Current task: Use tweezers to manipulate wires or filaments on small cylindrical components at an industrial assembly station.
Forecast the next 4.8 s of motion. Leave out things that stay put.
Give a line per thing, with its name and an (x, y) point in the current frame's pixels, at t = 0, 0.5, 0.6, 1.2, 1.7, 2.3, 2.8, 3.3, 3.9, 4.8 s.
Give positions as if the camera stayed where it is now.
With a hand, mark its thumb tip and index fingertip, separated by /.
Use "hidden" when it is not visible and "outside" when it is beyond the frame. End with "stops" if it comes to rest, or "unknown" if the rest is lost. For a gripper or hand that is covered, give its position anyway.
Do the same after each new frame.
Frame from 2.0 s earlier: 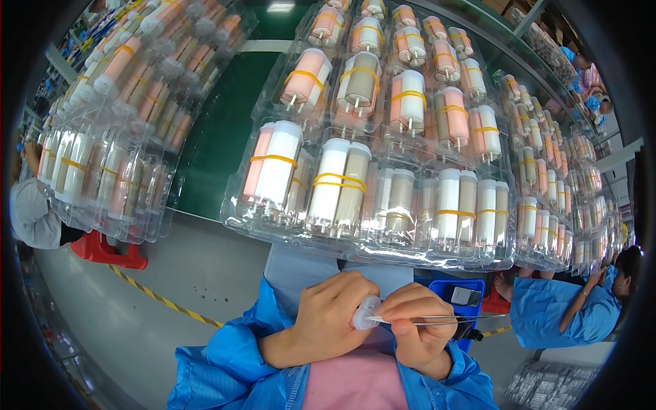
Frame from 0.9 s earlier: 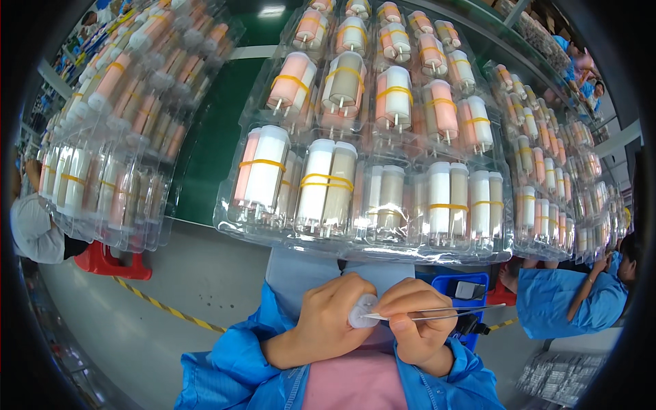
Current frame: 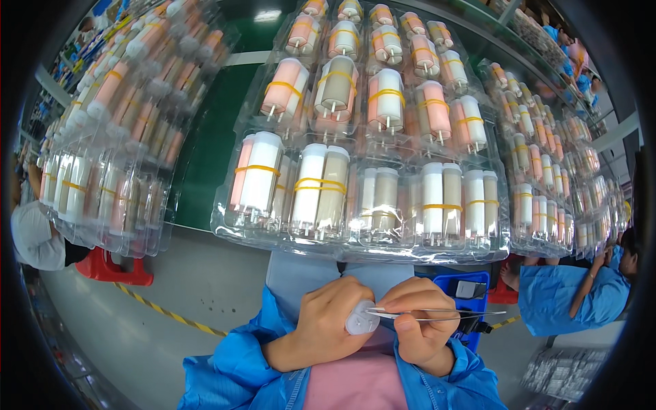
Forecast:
cylinder bundle with white cap: (362, 318) (362, 319) (362, 319) (360, 316) (359, 316) (357, 318) (360, 317) (363, 320) (368, 303) (359, 312)
metal tweezers with white tips: (435, 314) (434, 313) (435, 312) (428, 315) (430, 299) (434, 316) (429, 324) (440, 298) (443, 305) (427, 320)
left hand: (375, 311)/(370, 300) (376, 307)/(369, 299) (376, 307)/(368, 299) (372, 304)/(365, 297) (369, 300)/(361, 296) (373, 303)/(365, 297) (372, 303)/(365, 298) (371, 301)/(364, 298) (379, 313)/(374, 285) (371, 303)/(367, 294)
right hand: (386, 317)/(389, 303) (383, 313)/(386, 301) (385, 312)/(386, 301) (374, 314)/(381, 306) (374, 307)/(379, 302) (381, 317)/(385, 306) (371, 320)/(381, 308) (395, 308)/(392, 300) (398, 310)/(397, 299) (372, 323)/(376, 313)

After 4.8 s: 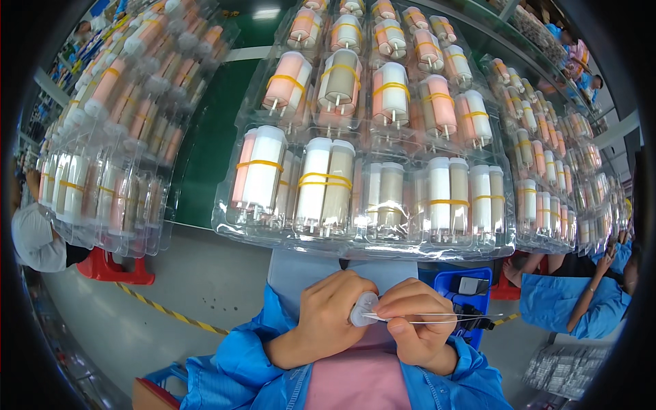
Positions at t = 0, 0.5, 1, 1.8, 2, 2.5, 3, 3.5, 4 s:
metal tweezers with white tips: (433, 318) (432, 318) (431, 313) (435, 305) (436, 306) (430, 323) (427, 335) stops
right hand: (377, 321)/(382, 311) (376, 321)/(382, 312) (375, 318)/(382, 309) (382, 312)/(383, 303) (386, 313)/(388, 300) (375, 324)/(383, 310) (365, 328)/(374, 314) stops

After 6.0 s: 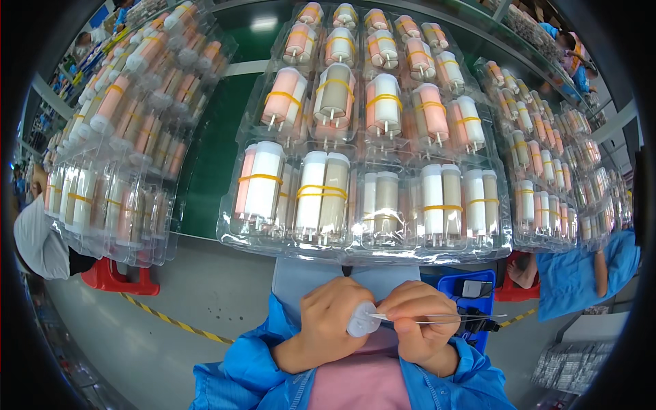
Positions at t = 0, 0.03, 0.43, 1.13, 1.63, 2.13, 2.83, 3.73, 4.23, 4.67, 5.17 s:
cylinder bundle with white cap: (363, 320) (363, 320) (364, 318) (365, 320) (366, 320) (364, 319) (366, 317) (360, 316) (363, 318) (363, 301) (368, 308)
metal tweezers with white tips: (438, 318) (438, 318) (435, 323) (436, 320) (438, 315) (437, 316) (435, 318) (433, 323) (433, 331) (448, 301) (447, 298)
left hand: (374, 303)/(367, 299) (374, 303)/(368, 299) (375, 304)/(370, 299) (375, 304)/(368, 301) (376, 303)/(370, 301) (376, 304)/(370, 300) (374, 301)/(366, 298) (373, 303)/(368, 298) (371, 304)/(366, 298) (383, 318)/(373, 278) (386, 318)/(373, 289)
right hand: (382, 320)/(389, 311) (384, 320)/(390, 311) (378, 323)/(387, 310) (380, 318)/(388, 311) (385, 318)/(390, 310) (385, 318)/(391, 311) (374, 317)/(379, 311) (375, 320)/(383, 309) (372, 321)/(379, 313) (415, 307)/(409, 290) (414, 308)/(406, 290)

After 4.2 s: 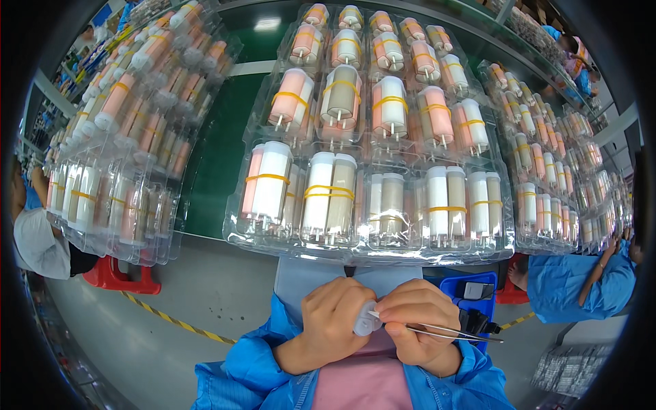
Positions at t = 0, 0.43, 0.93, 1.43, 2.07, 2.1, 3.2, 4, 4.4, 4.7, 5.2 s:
cylinder bundle with white cap: (367, 319) (367, 302) (372, 308) (362, 310) (362, 313) (361, 313) (361, 313) (364, 313) (364, 314) stops
metal tweezers with white tips: (437, 331) (451, 302) (451, 299) (437, 302) (431, 321) (431, 321) (428, 331) (440, 307) (438, 314) stops
left hand: (375, 304)/(370, 299) (387, 318)/(378, 279) (389, 318)/(377, 290) (391, 328)/(383, 296) (380, 313)/(370, 297) (380, 313)/(370, 297) (376, 308)/(369, 297) (381, 308)/(368, 296) (380, 311)/(370, 298) stops
right hand: (376, 322)/(384, 313) (419, 308)/(413, 291) (418, 309)/(410, 290) (394, 309)/(391, 294) (376, 328)/(382, 314) (376, 328)/(382, 315) (369, 328)/(376, 318) (387, 318)/(390, 304) stops

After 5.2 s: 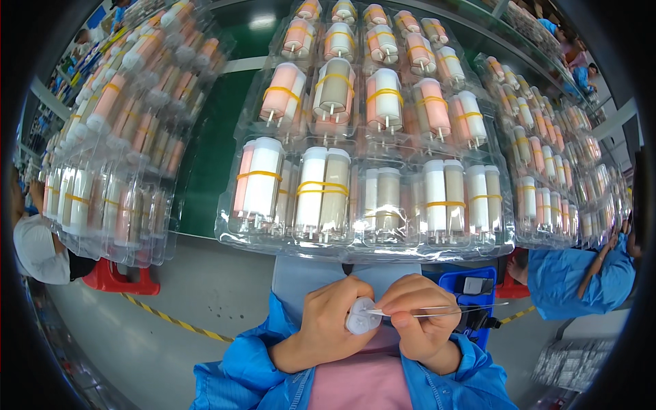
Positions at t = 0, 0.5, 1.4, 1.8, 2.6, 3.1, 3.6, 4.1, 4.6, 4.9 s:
cylinder bundle with white cap: (362, 316) (363, 317) (366, 327) (366, 328) (367, 329) (365, 319) stops
metal tweezers with white tips: (437, 311) (437, 308) (434, 287) (433, 296) (435, 297) (435, 328) (433, 329) (438, 309) (437, 314) (437, 316)
left hand: (380, 311)/(369, 299) (382, 309)/(370, 299) (385, 335)/(379, 316) (388, 333)/(377, 318) (388, 334)/(379, 317) (383, 314)/(372, 302) unknown
right hand: (381, 315)/(387, 306) (385, 312)/(388, 303) (398, 306)/(390, 303) (397, 313)/(390, 310) (400, 313)/(391, 309) (381, 330)/(388, 314) (380, 331)/(384, 315) (388, 317)/(390, 308) stops

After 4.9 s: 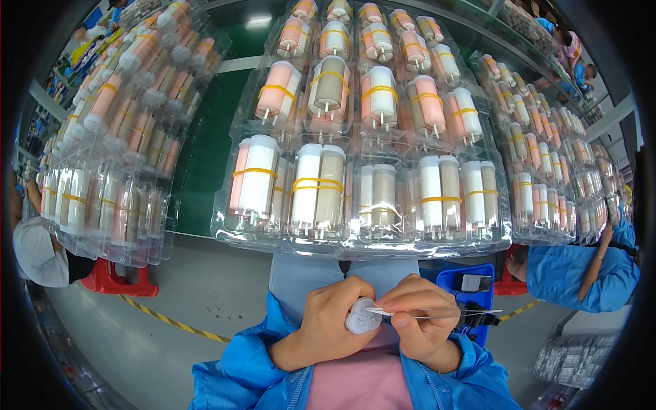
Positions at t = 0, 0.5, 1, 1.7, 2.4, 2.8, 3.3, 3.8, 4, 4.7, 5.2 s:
metal tweezers with white tips: (435, 313) (434, 315) (433, 312) (434, 314) (431, 316) (429, 321) (435, 304) (436, 316) (435, 330) (432, 335) (427, 342)
left hand: (381, 312)/(369, 300) (382, 312)/(369, 300) (379, 308)/(365, 301) (378, 308)/(368, 301) (377, 307)/(368, 300) (376, 305)/(364, 298) (384, 325)/(376, 309) (385, 333)/(378, 314) (384, 325)/(375, 311) (383, 319)/(374, 308) (386, 316)/(369, 305)
right hand: (382, 316)/(387, 305) (380, 318)/(385, 306) (379, 314)/(383, 306) (383, 316)/(387, 305) (375, 315)/(382, 307) (370, 317)/(375, 310) (388, 315)/(389, 303) (381, 324)/(384, 313) (378, 329)/(383, 315) (374, 330)/(380, 318) (367, 337)/(379, 320)

